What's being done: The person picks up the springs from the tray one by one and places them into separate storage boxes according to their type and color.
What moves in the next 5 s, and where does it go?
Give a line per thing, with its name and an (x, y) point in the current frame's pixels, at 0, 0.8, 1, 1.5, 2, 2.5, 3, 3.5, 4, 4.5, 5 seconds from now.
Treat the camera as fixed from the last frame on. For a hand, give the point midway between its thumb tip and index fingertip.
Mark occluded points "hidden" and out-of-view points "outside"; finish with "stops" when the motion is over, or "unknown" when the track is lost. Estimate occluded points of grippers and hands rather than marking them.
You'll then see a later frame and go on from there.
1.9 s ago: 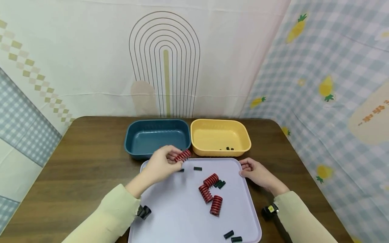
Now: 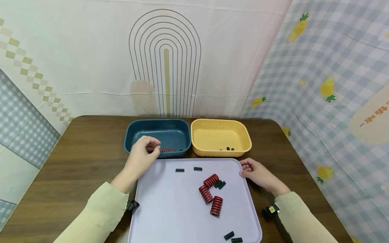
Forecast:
large red spring: (211, 181) (211, 181) (211, 181) (211, 181) (211, 181) (211, 179) (208, 177) (199, 165) (183, 149) (174, 142) (167, 138)
left hand: (161, 147) (180, 158) (187, 160) (204, 171) (212, 178) (213, 181) (208, 180) (200, 167) (184, 151) (176, 145) (170, 140)

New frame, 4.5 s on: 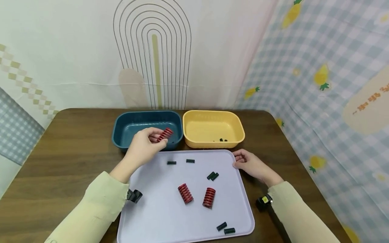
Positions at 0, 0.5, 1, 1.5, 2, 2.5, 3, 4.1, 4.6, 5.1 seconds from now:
large red spring: (165, 135) (158, 131) (155, 133) (156, 130) (157, 131) (157, 133) (135, 128) stops
left hand: (167, 138) (160, 133) (157, 135) (158, 132) (158, 133) (158, 134) (155, 131) (141, 167) (138, 169) (138, 169)
right hand: (234, 159) (234, 159) (234, 159) (233, 159) (234, 159) (233, 159) (234, 159) (234, 160) (233, 159) (223, 165)

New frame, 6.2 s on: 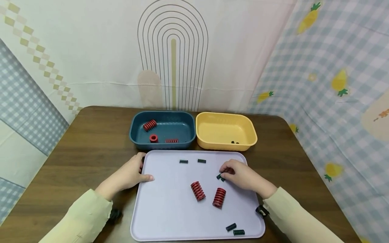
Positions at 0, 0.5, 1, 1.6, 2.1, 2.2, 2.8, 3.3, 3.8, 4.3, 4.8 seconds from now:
small dark green spring: (220, 176) (220, 176) (219, 175) (222, 173) (224, 172) (223, 173) (229, 145) (226, 137) (207, 127) stops
right hand: (222, 174) (223, 174) (223, 173) (224, 171) (227, 171) (226, 172) (232, 144) (232, 136) (230, 138) (229, 152) (228, 174)

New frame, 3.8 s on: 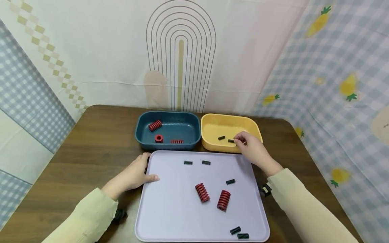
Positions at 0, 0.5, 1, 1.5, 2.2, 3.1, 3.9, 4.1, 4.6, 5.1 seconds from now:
large red spring: (224, 200) (224, 200) (224, 200) (224, 200) (223, 199) (215, 195) stops
small dark green spring: (230, 182) (230, 182) (230, 182) (230, 182) (230, 182) (230, 182) (235, 185) (235, 186) (237, 160) (234, 137)
right hand: (235, 140) (235, 154) (233, 176) (230, 191) (229, 199) (233, 207) (232, 187) (233, 187) (235, 160) (234, 137)

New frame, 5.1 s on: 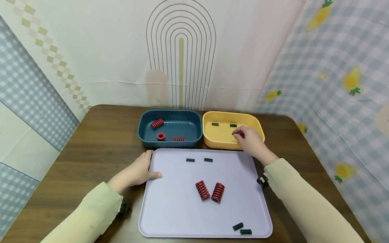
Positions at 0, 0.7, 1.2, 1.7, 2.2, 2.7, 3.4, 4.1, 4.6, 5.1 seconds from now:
large red spring: (218, 192) (218, 192) (218, 192) (218, 192) (218, 192) (221, 193) (223, 194) (221, 184) (222, 163) (215, 148)
small dark green spring: (235, 133) (225, 140) stops
right hand: (235, 135) (232, 136) (239, 140) (222, 174) (218, 190) (222, 193) (225, 194) (224, 187) (224, 167) (216, 152)

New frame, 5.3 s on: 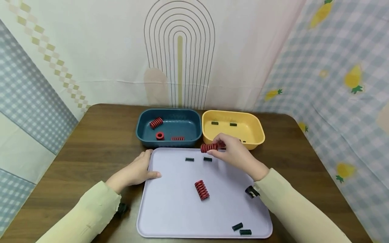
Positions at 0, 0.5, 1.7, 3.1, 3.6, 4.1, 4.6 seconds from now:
large red spring: (209, 147) (199, 134) (168, 126) stops
small dark green spring: (237, 226) (237, 226) (237, 226) (236, 226) (237, 222) (237, 213) (232, 188)
right hand: (212, 148) (202, 137) (205, 141) (238, 217) (238, 220) (237, 213) (234, 189)

